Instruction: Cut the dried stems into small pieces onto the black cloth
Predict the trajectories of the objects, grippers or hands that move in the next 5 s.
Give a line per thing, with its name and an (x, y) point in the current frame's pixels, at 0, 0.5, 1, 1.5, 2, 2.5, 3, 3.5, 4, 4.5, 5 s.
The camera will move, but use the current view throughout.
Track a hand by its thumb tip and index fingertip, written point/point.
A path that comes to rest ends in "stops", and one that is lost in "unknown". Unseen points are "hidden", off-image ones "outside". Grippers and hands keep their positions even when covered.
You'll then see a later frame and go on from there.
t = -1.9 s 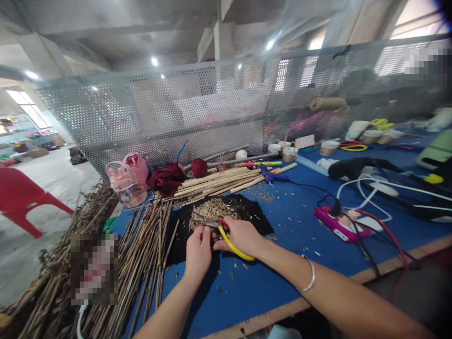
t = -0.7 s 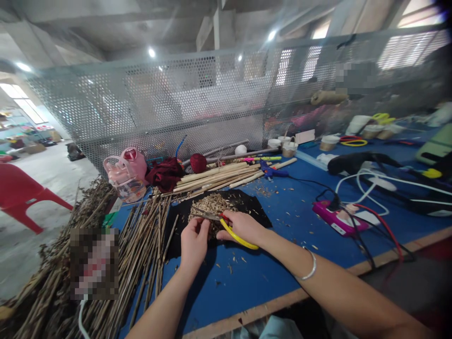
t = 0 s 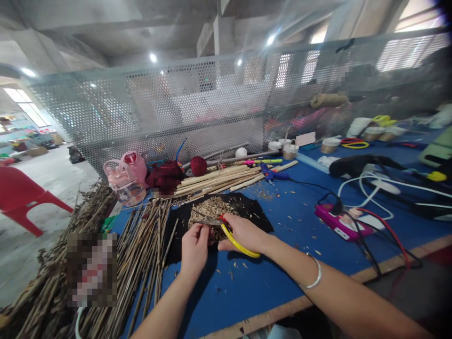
scissors with yellow and red handles: (225, 228) (223, 231) (223, 228) (229, 216) (239, 206) (239, 201) (239, 195) (225, 221) (226, 227) (224, 227) (227, 224)
long dried stem: (171, 240) (171, 240) (171, 240) (171, 240) (175, 247) (180, 253) (189, 226) (215, 235) (219, 241) (217, 245) (216, 248)
left hand: (208, 224)/(212, 227) (206, 226)/(210, 233) (205, 223)/(209, 233) (200, 225)/(199, 225) (160, 237)/(162, 231) (181, 259)/(179, 261) (191, 230)/(196, 229) (217, 228)/(217, 219) (219, 234)/(222, 230) (219, 231)/(216, 227) (219, 231)/(215, 230)
right hand: (218, 249)/(224, 226) (213, 248)/(224, 228) (215, 244)/(227, 227) (219, 223)/(229, 216) (227, 209)/(235, 210) unknown

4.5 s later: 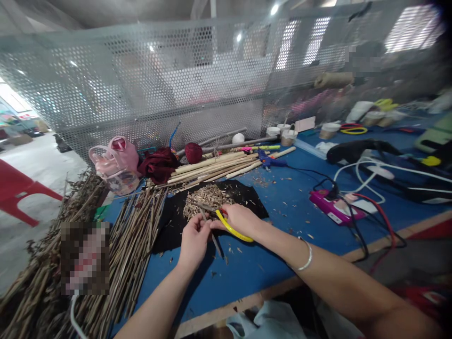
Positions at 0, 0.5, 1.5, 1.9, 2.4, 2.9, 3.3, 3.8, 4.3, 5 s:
left hand: (214, 219)/(211, 215) (214, 219)/(210, 217) (215, 220)/(213, 219) (212, 217)/(212, 216) (213, 220)/(215, 225) (211, 219)/(213, 219) (212, 220)/(210, 213) (213, 221)/(213, 218) (214, 220)/(213, 218) (210, 217)/(205, 215)

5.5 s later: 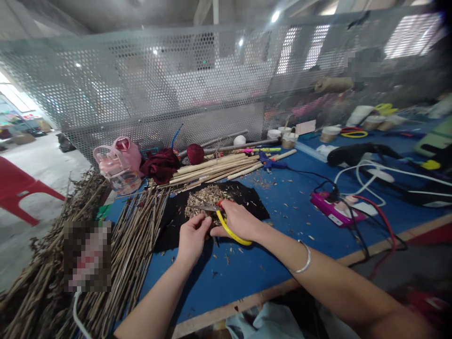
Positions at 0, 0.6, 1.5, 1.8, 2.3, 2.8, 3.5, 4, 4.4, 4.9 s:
right hand: (211, 233)/(221, 212) (208, 229)/(221, 215) (209, 228)/(221, 211) (209, 228)/(221, 212) (209, 230)/(223, 215) (211, 228)/(225, 217) (211, 230)/(224, 214) (211, 228)/(225, 216) (211, 225)/(226, 215) (212, 218)/(226, 213)

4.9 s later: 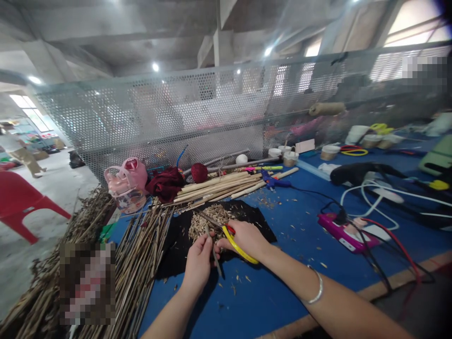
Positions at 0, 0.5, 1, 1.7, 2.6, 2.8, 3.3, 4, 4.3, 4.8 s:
scissors with yellow and red handles: (226, 231) (226, 231) (227, 228) (227, 227) (226, 228) (226, 227) (226, 227) (226, 238) (225, 238) (222, 241)
right hand: (217, 242)/(230, 236) (216, 242)/(230, 236) (217, 236)/(229, 231) (216, 237)/(228, 233) (216, 241)/(228, 234) (215, 240)/(228, 234) (216, 238)/(228, 232) (217, 261)/(226, 231) (215, 258)/(227, 236) (213, 260)/(226, 240)

